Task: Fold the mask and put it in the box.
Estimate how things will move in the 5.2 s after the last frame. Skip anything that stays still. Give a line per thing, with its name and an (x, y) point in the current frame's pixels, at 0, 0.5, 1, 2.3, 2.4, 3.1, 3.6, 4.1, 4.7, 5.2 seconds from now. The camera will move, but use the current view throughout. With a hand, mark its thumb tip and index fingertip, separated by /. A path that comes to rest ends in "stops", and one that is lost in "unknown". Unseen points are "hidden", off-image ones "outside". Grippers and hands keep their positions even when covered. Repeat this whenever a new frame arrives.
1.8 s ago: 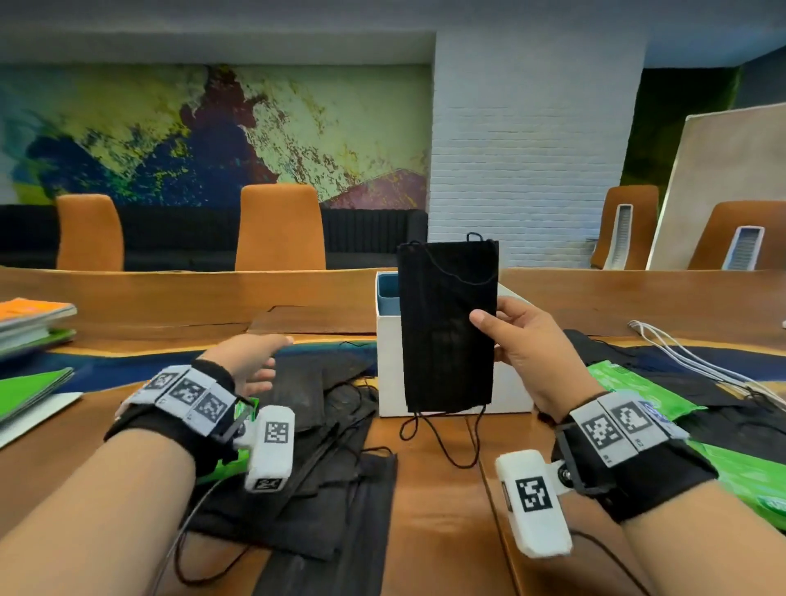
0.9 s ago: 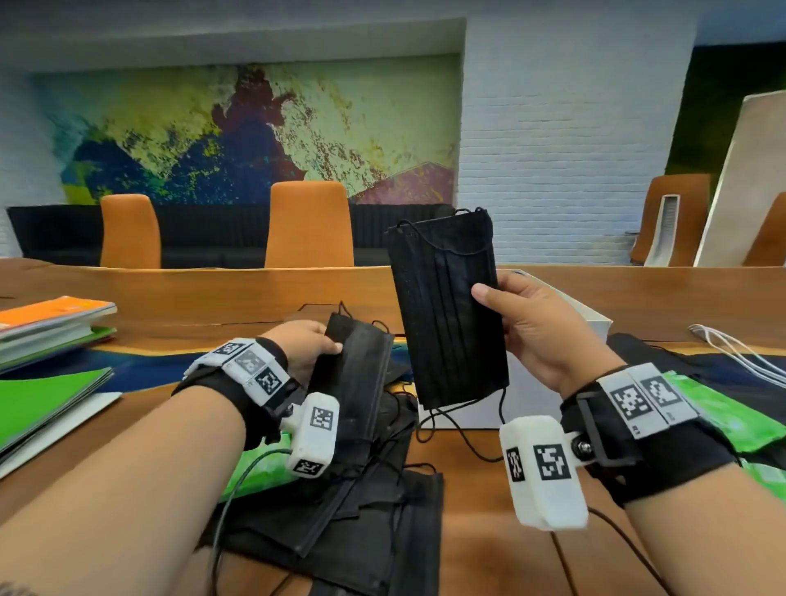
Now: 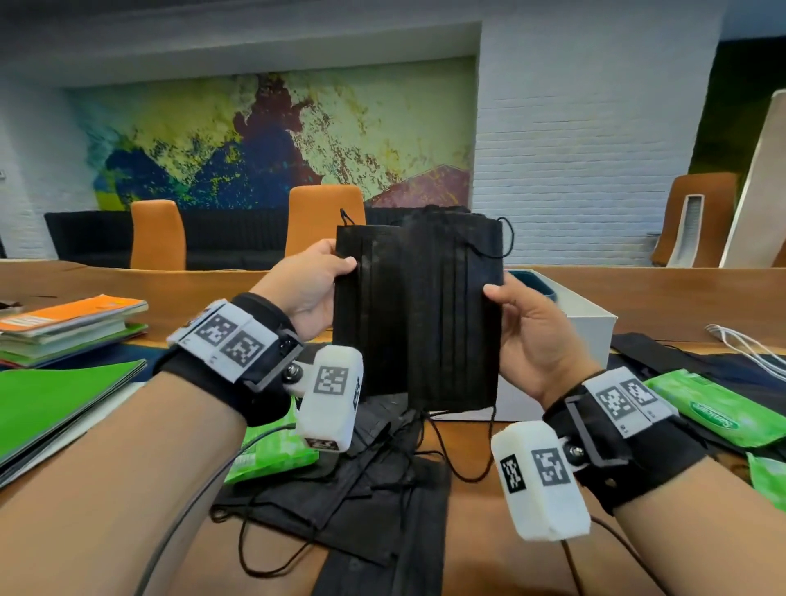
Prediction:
stack of black face masks: (453, 311) (432, 332) (422, 379) (408, 349) (370, 337) (321, 347) (328, 353) (331, 358) (336, 358) (358, 357)
black face mask: (399, 541) (399, 541) (399, 541) (399, 541) (399, 541) (399, 541) (341, 580) outside (386, 481) (511, 342)
left hand: (353, 264)/(369, 250) (390, 302)/(418, 286) (375, 286)/(419, 320) (393, 357)/(411, 339) (360, 342)/(374, 325) (314, 356)/(327, 339) (320, 364)/(336, 348) (321, 367)/(337, 349) (325, 368)/(342, 350) (349, 355)/(364, 340)
right hand: (481, 289)/(457, 263) (462, 308)/(441, 299) (439, 358)/(436, 331) (431, 324)/(426, 346) (432, 343)/(434, 371) (404, 483)/(444, 463) (396, 477)/(428, 468) (403, 486)/(430, 476) (424, 375)/(426, 354) (500, 268)/(516, 238)

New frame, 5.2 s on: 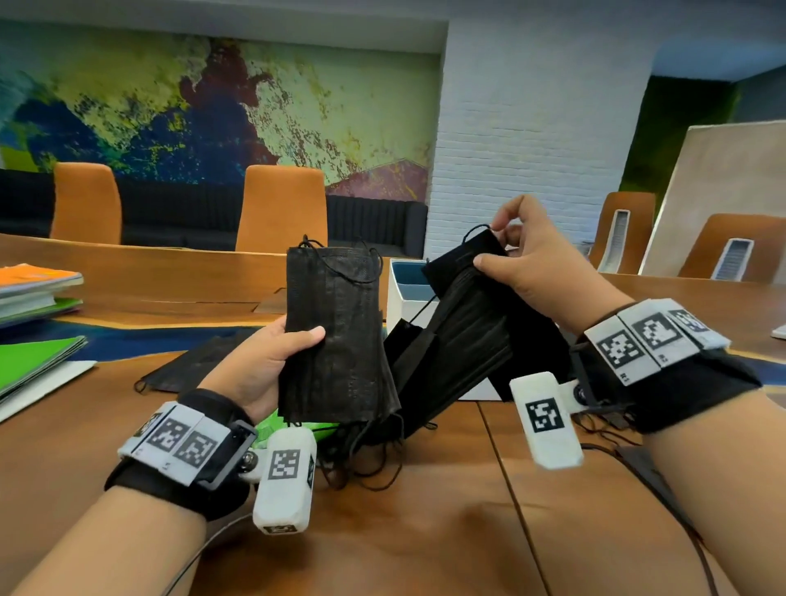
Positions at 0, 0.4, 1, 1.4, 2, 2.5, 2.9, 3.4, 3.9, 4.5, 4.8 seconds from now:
stack of black face masks: (335, 334) (392, 327) (398, 352) (393, 339) (410, 364) (406, 387) (409, 387) (408, 389) (402, 398) (339, 347) (321, 321)
black face mask: (497, 313) (506, 342) (534, 334) (475, 327) hidden hidden hidden hidden hidden hidden hidden
black face mask: hidden hidden (473, 422) (473, 422) (473, 422) (473, 422) (473, 422) (473, 422) (473, 422) (425, 434) (429, 393)
left hand: (327, 332)/(342, 319) (386, 322)/(401, 317) (395, 345)/(406, 334) (382, 332)/(395, 322) (395, 353)/(406, 339) (403, 369)/(379, 305) (411, 390)/(421, 355) (418, 377)/(418, 334) (415, 387)/(413, 361) (334, 319)/(348, 314) (311, 296)/(338, 294)
right hand: (475, 256)/(491, 229) (474, 301)/(484, 278) (522, 278)/(526, 259) (480, 258)/(494, 249) (451, 280)/(423, 289) (435, 330)/(422, 315) (434, 330)/(428, 301) (434, 310)/(419, 284) (443, 307)/(430, 287) (440, 405)/(455, 401) (460, 374)/(471, 385)

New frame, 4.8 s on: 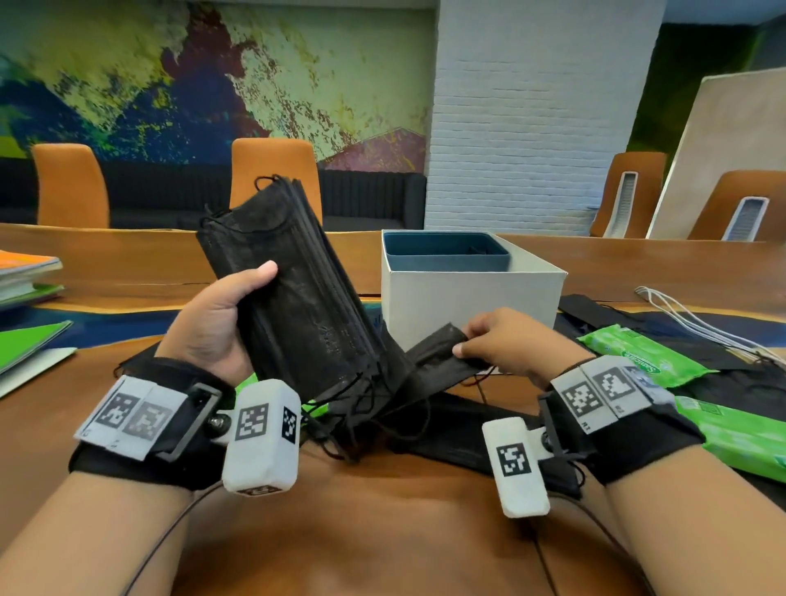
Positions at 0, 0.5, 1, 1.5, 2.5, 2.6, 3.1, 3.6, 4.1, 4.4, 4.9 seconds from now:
stack of black face masks: (295, 297) (317, 319) (347, 324) (346, 330) (359, 317) (359, 323) (365, 360) (366, 354) (365, 359) (359, 340) (346, 255)
black face mask: (418, 371) (497, 228) (420, 294) (410, 290) hidden hidden hidden hidden hidden hidden hidden
left hand: (281, 270)/(312, 266) (308, 284)/(332, 279) (339, 295)/(355, 283) (334, 298)/(353, 291) (338, 295)/(358, 280) (343, 297)/(362, 284) (365, 319)/(352, 260) (364, 307)/(345, 267) (380, 336)/(386, 307) (359, 310)/(374, 299) (314, 222)/(350, 238)
right hand: (453, 349)/(465, 359) (569, 214)/(563, 209) (454, 272)/(464, 271) (457, 284)/(460, 276) (412, 324)/(412, 331) (408, 326)/(408, 335) (386, 336)/(385, 328) (391, 328)/(379, 304) (383, 366)/(372, 344) (387, 355)/(382, 352) (401, 303)/(384, 297)

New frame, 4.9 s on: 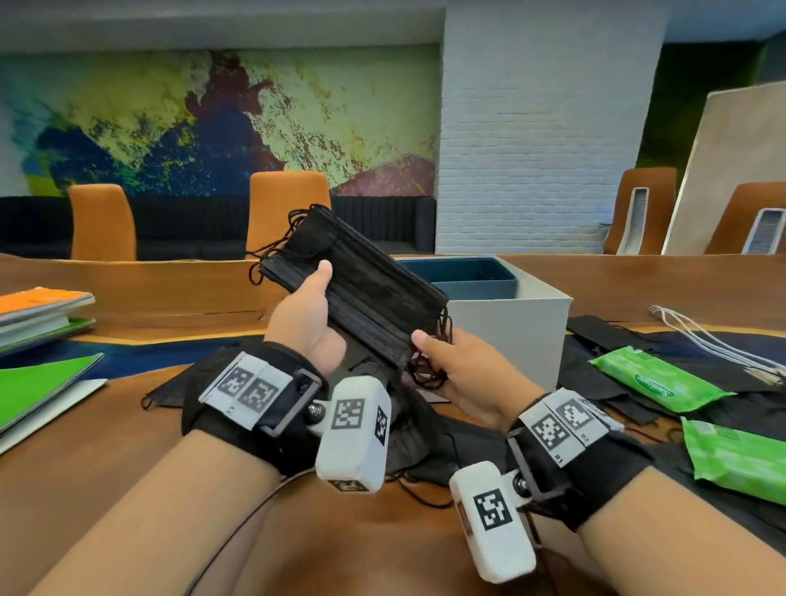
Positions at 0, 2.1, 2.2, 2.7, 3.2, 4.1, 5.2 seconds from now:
black face mask: (473, 449) (473, 449) (473, 449) (473, 449) (473, 449) (500, 476) (438, 370)
black face mask: hidden hidden hidden hidden (398, 419) (397, 434) (379, 430)
left hand: (326, 260)/(360, 272) (410, 282)/(401, 276) (411, 283)/(403, 277) (405, 284)/(408, 295) (389, 341)/(378, 358) (402, 384)/(402, 393) (396, 341)/(397, 340)
right hand: (409, 333)/(393, 328) (499, 214)/(498, 237) (501, 209)/(500, 240) (569, 156)/(555, 190) (487, 362)/(497, 376) (470, 431)/(478, 424) (462, 340)/(460, 341)

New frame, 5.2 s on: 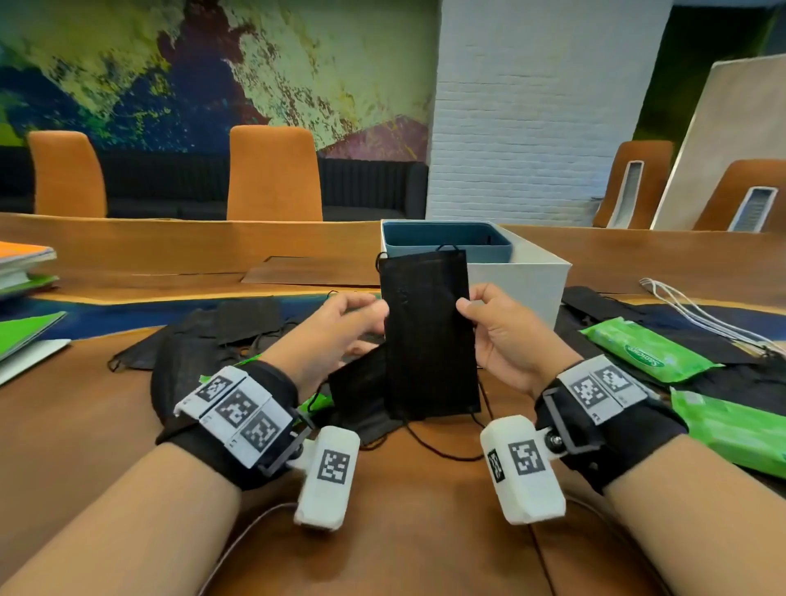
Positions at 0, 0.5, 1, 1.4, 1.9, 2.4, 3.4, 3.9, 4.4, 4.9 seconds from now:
black face mask: (429, 334) (427, 347) (433, 319) (420, 326) (413, 308) (400, 332) (246, 256) (261, 264) (266, 274) (271, 286)
black face mask: (365, 396) (366, 418) (374, 313) (390, 403) (379, 394) hidden hidden hidden hidden hidden
black face mask: hidden hidden hidden hidden hidden hidden hidden hidden (389, 264) (418, 228)
bunch of black face masks: hidden hidden hidden hidden hidden hidden (340, 373) (337, 373) (377, 316) (393, 279)
left hand: (385, 303)/(386, 303) (409, 373)/(396, 358) (360, 341)/(388, 316) (382, 312)/(414, 311) (387, 330)/(400, 286) (391, 309)/(395, 267) (240, 251)/(264, 243) (249, 262)/(265, 250) (259, 271)/(272, 258) (263, 279)/(272, 267)
right hand: (454, 304)/(453, 305) (452, 315)/(453, 316) (464, 293)/(448, 285) (455, 295)/(433, 290) (443, 292)/(445, 269) (423, 306)/(404, 280) (357, 351)/(385, 364) (368, 373)/(383, 383) (430, 272)/(421, 283) (458, 251)/(448, 256)

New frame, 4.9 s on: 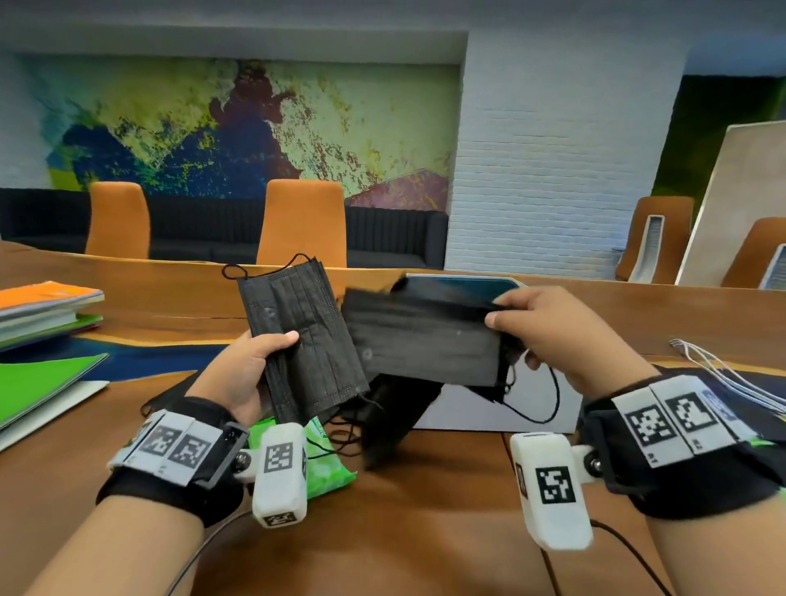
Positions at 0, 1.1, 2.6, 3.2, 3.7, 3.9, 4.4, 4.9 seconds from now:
black face mask: (303, 340) (294, 336) (316, 366) (324, 372) (321, 368) (325, 374) (355, 369) (367, 382)
black face mask: (448, 292) (482, 229) (434, 330) (430, 387) (484, 300) (495, 276) (428, 299) (395, 374)
bunch of black face masks: (424, 342) (477, 316) (451, 437) (415, 513) (466, 537) stops
left hand: (297, 334)/(305, 322) (288, 330)/(300, 320) (308, 340)/(322, 332) (319, 343)/(333, 337) (312, 340)/(328, 333) (318, 344)/(334, 341) (334, 325)/(359, 330) (382, 359)/(393, 352)
right hand: (487, 316)/(478, 321) (558, 241)/(544, 237) (506, 329)/(501, 333) (471, 404)/(476, 416) (532, 298)/(526, 308) (543, 271)/(528, 277) (479, 306)/(454, 305) (407, 388)/(393, 380)

